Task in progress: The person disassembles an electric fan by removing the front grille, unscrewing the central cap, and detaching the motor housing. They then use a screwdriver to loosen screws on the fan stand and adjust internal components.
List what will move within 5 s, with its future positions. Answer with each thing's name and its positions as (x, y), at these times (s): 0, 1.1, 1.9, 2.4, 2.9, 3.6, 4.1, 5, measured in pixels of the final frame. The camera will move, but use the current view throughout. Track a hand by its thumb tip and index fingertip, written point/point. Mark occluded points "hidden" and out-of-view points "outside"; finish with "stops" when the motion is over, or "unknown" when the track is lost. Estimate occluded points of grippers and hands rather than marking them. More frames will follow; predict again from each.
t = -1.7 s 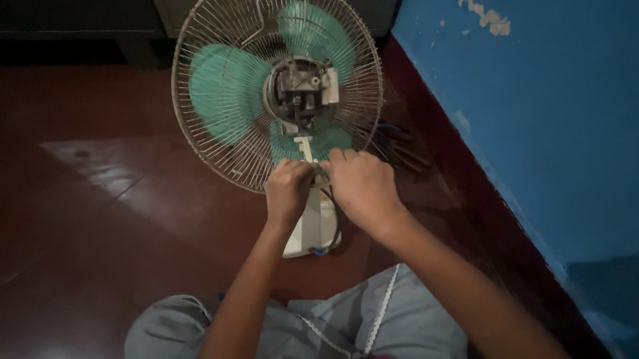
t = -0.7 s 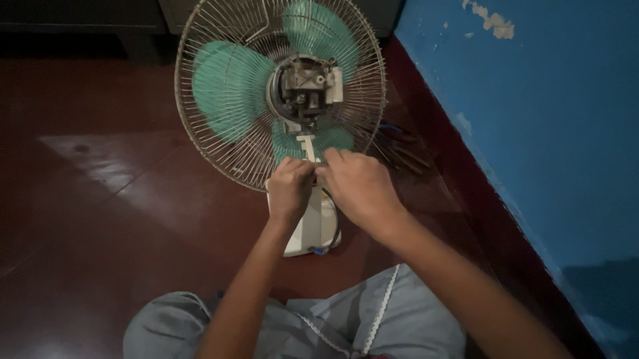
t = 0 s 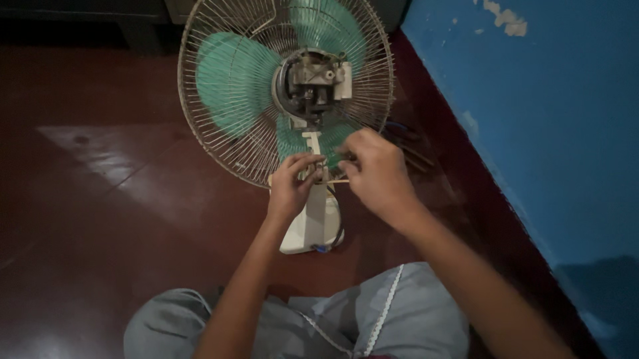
green-handled screwdriver: (337, 160) (337, 170) (342, 174) (339, 173) (335, 170) (328, 166) (337, 164) (337, 164)
left hand: (320, 174)/(321, 155) (320, 176)/(321, 157) (319, 173)/(309, 151) (319, 174)/(309, 152) (324, 180)/(333, 161) (326, 177)/(329, 154) (333, 172)/(330, 162) (332, 173)/(330, 161)
right hand: (340, 165)/(343, 151) (342, 170)/(350, 169) (332, 179)/(344, 172) (340, 173)/(349, 169) (338, 181)/(329, 177) (333, 178)/(332, 169) (340, 167)/(353, 148) (333, 176)/(342, 163)

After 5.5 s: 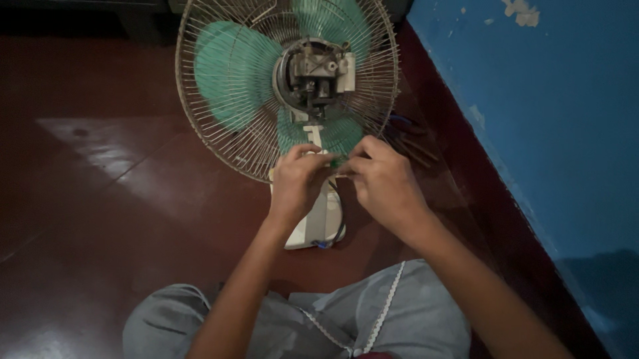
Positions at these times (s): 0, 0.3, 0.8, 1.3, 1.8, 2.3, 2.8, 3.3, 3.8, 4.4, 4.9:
green-handled screwdriver: (340, 161) (344, 164) (365, 164) (353, 181) (346, 180) (344, 178) (340, 177) (328, 170) (340, 171) (331, 169) (332, 170)
left hand: (333, 171)/(334, 153) (328, 173)/(330, 158) (316, 176)/(310, 150) (323, 173)/(319, 148) stops
right hand: (351, 176)/(340, 168) (342, 175)/(343, 158) (387, 167)/(387, 160) (361, 191)/(369, 187) (351, 192)/(358, 188) (351, 189)/(355, 185) (347, 187)/(349, 181) (329, 167)/(347, 177) (337, 178)/(350, 166) (334, 168)/(339, 170) (335, 168)/(341, 172)

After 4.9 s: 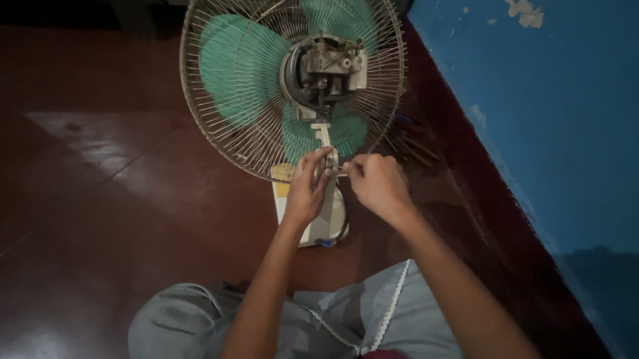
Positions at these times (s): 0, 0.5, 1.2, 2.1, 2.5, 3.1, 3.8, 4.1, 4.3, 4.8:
left hand: (330, 170)/(330, 147) (330, 169)/(329, 146) (330, 170)/(329, 146) (323, 173)/(329, 154) (325, 172)/(318, 149) (326, 173)/(318, 143) (321, 179)/(325, 148) (321, 177)/(326, 147) stops
right hand: (346, 165)/(351, 170) (348, 163)/(350, 163) (351, 166)/(350, 171) (359, 169)/(354, 173) (359, 173)/(354, 175) (349, 168)/(348, 171) (326, 172)/(329, 168) (343, 171)/(337, 164) (348, 169)/(349, 161) (342, 173)/(352, 169)

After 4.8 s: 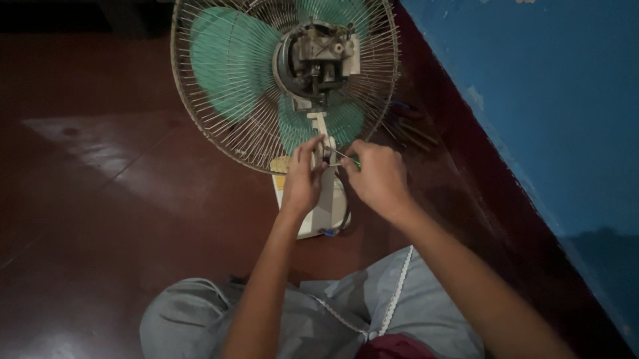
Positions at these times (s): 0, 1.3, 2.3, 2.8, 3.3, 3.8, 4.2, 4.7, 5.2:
green-handled screwdriver: (351, 160) (335, 150) (339, 152) (341, 152) (344, 152) (339, 151) (335, 152) (340, 152) (351, 157)
right hand: (342, 161)/(352, 157) (342, 151)/(341, 147) (340, 153)/(346, 155) (333, 160)/(340, 149) (344, 153)/(357, 159) (341, 150)/(356, 164) (335, 152)/(353, 166) (343, 161)/(344, 140) (343, 157)/(353, 153)

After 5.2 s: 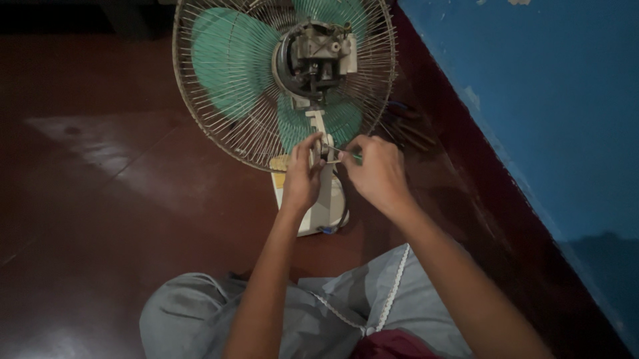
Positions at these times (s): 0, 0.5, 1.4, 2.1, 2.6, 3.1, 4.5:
green-handled screwdriver: (349, 155) (342, 149) (356, 152) (343, 148) (331, 146) (329, 148) (341, 149)
right hand: (341, 154)/(351, 151) (339, 153)/(345, 148) (349, 157)/(362, 145) (341, 153)/(352, 139) (349, 146)/(346, 137) (340, 158)/(336, 140) (345, 144)/(353, 142)

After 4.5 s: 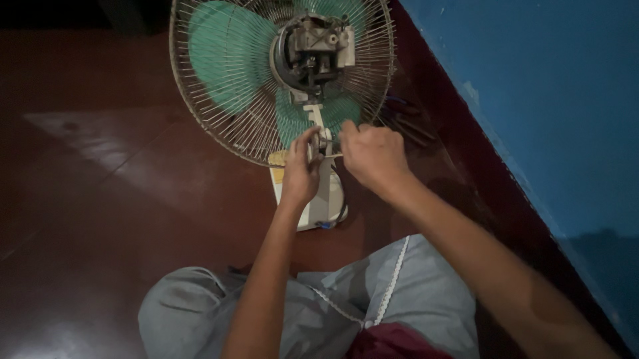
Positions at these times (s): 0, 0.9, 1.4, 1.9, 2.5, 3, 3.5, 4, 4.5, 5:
right hand: (342, 137)/(351, 136) (337, 151)/(333, 132) (351, 142)/(360, 140) (342, 144)/(353, 143) (342, 138)/(358, 148) (334, 146)/(351, 142) (345, 149)/(349, 132) (355, 144)/(341, 132) (343, 145)/(355, 142) (339, 142)/(351, 144)

